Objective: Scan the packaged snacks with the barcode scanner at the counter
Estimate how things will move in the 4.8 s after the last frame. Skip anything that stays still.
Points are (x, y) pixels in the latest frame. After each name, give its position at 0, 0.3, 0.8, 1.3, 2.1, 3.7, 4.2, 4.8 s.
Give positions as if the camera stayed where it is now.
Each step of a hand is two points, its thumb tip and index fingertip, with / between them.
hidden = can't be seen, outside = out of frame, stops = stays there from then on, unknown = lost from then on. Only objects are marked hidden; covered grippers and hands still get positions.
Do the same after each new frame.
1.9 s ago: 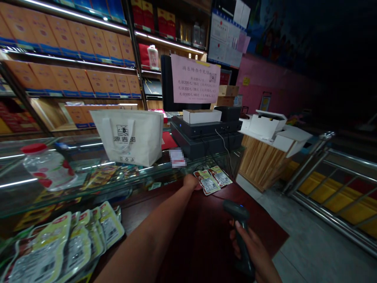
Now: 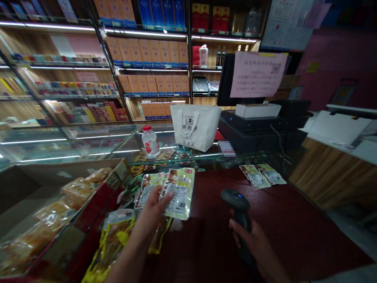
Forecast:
black handheld barcode scanner: (239, 211) (235, 209) (237, 205) (244, 206) (230, 217) (281, 214) (255, 212) (242, 215)
yellow-green snack packet: (178, 193) (210, 214) (214, 216) (200, 197) (198, 186) hidden (259, 176) (259, 176)
left hand: (175, 193)/(169, 193) (212, 220)/(203, 207) (202, 202)/(200, 207) (188, 190)/(187, 193) (185, 183)/(185, 186) unknown
right hand: (230, 218)/(231, 214) (223, 220)/(225, 213) (226, 219)/(227, 209) (237, 214)/(236, 218) (231, 230)/(227, 225) (281, 220)/(273, 232) (257, 221)/(250, 233) (242, 224)/(239, 236)

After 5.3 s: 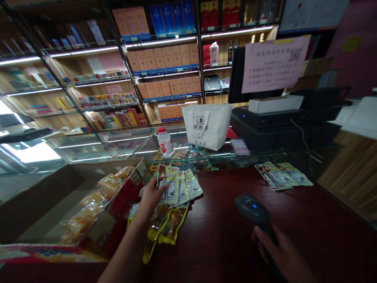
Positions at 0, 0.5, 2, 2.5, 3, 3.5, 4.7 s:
black handheld barcode scanner: (256, 216) (251, 207) (243, 219) (249, 216) (304, 215) (315, 221) (256, 211)
yellow-green snack packet: (167, 185) (225, 210) (210, 183) (217, 182) (267, 171) (277, 170) (274, 174)
left hand: (170, 183)/(166, 180) (222, 207)/(218, 199) (202, 184)/(196, 184) (210, 183)/(204, 184) (258, 168)/(254, 170) (277, 157)/(276, 161) (173, 190)/(166, 175)
right hand: (255, 224)/(253, 235) (239, 219)/(242, 211) (244, 235)/(241, 226) (249, 229)/(247, 223) (299, 220)/(292, 233) (309, 227)/(299, 238) (252, 219)/(252, 229)

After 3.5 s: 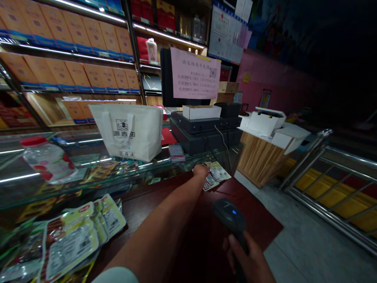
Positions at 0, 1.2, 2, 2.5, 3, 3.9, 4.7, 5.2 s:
black handheld barcode scanner: (232, 222) (187, 235) (164, 235) (167, 240) (151, 275) (176, 249) (237, 222) (229, 226)
yellow-green snack packet: (209, 177) (204, 185) (204, 185) (204, 185) (204, 185) (204, 185) hidden hidden
yellow-green snack packet: (71, 244) (75, 243) (119, 261) (118, 271) (88, 246) (131, 228) (212, 174) (211, 177)
left hand: (209, 164)/(209, 167) (64, 254)/(48, 230) outside/(118, 249) (97, 275)/(104, 274) (73, 258)/(81, 255) (125, 231)/(123, 234) (205, 168)/(204, 169) (199, 182)/(198, 185)
right hand: (228, 233)/(224, 244) (181, 252)/(185, 259) (145, 262)/(159, 243) (149, 268)/(161, 252) outside (176, 269)/(179, 276) (238, 230)/(228, 241) (232, 237)/(222, 243)

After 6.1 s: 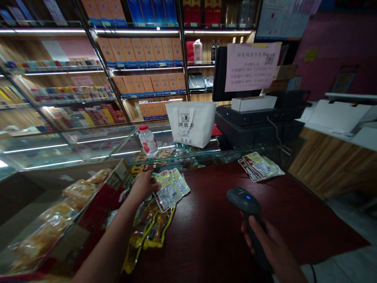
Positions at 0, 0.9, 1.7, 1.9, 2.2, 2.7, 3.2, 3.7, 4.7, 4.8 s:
black handheld barcode scanner: (247, 208) (235, 206) (229, 217) (225, 219) (226, 219) (249, 210) (285, 213) (283, 214) (248, 214) (247, 214)
yellow-green snack packet: (166, 190) (207, 219) (188, 186) (189, 186) (192, 185) (211, 185) (236, 168) (239, 173) stops
left hand: (159, 185)/(157, 175) (195, 207)/(197, 197) (181, 187)/(178, 186) (181, 185)/(179, 183) (183, 184)/(180, 183) (206, 181)/(201, 180) (228, 162)/(229, 164) (230, 171)/(225, 176) (163, 182)/(164, 173) (163, 179)/(164, 176)
right hand: (249, 216)/(242, 228) (224, 222)/(225, 212) (227, 234)/(228, 236) (225, 239)/(224, 231) (225, 238)/(224, 228) (247, 221)/(246, 228) (281, 218)/(270, 220) (279, 222)/(269, 227) (245, 225)/(242, 228) (243, 226)/(240, 230)

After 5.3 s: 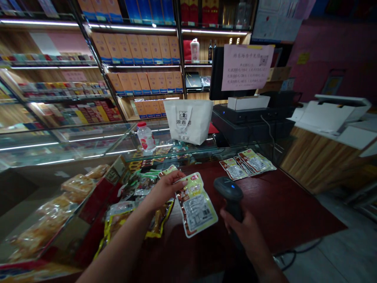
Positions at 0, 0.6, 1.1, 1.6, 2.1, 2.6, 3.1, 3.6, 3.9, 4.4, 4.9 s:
black handheld barcode scanner: (231, 197) (235, 198) (240, 199) (221, 209) (224, 208) (265, 204) (268, 209) (258, 206) (243, 206) (238, 201) (236, 200)
yellow-green snack packet: (196, 204) (209, 204) (191, 182) (189, 178) (196, 177) (226, 170) (231, 169) (235, 167) stops
yellow-green snack packet: (169, 172) (169, 172) (169, 172) (169, 172) (169, 172) (169, 172) (169, 172) (169, 172) (176, 180) (190, 189) (207, 203)
left hand: (191, 182)/(186, 183) (198, 193)/(196, 195) (182, 179)/(178, 181) (180, 176)/(176, 177) (187, 174)/(181, 177) (217, 168)/(215, 169) unknown
right hand: (220, 209)/(225, 210) (224, 209)/(227, 204) (232, 208)/(232, 212) (219, 225)/(219, 216) (222, 222)/(221, 213) (260, 213)/(257, 223) (265, 219)/(261, 229) (252, 216)/(251, 226) (239, 216)/(239, 224) (231, 212)/(234, 217) (225, 212)/(230, 214)

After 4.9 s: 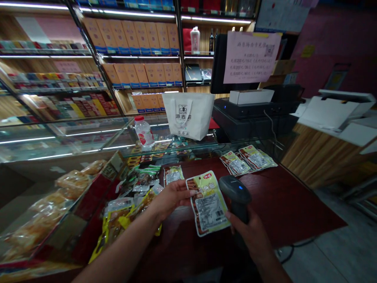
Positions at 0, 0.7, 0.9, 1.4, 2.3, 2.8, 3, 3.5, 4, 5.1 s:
black handheld barcode scanner: (237, 197) (233, 201) (227, 205) (225, 206) (271, 206) (270, 209) (264, 207) (229, 201) (233, 203) (240, 194)
yellow-green snack packet: (208, 203) (194, 179) (191, 176) (194, 175) (237, 159) (238, 161) stops
yellow-green snack packet: (173, 175) (173, 175) (173, 175) (173, 175) (173, 175) (173, 175) (173, 175) (176, 177) (184, 182) (215, 207)
left hand: (199, 194)/(198, 188) (183, 173)/(182, 171) (180, 171)/(180, 171) (181, 171)/(182, 170) (225, 154)/(226, 154) (225, 156)/(223, 159) (204, 167)/(204, 166) (171, 176)/(172, 172) (181, 169)/(180, 169) (203, 198)/(204, 196)
right hand: (226, 210)/(231, 212) (229, 212)/(229, 220) (225, 219)/(225, 226) (224, 221)/(223, 221) (268, 213)/(260, 223) (267, 217)/(259, 227) (262, 217)/(254, 222) (228, 211)/(227, 219) (229, 212)/(230, 219) (228, 208)/(231, 205)

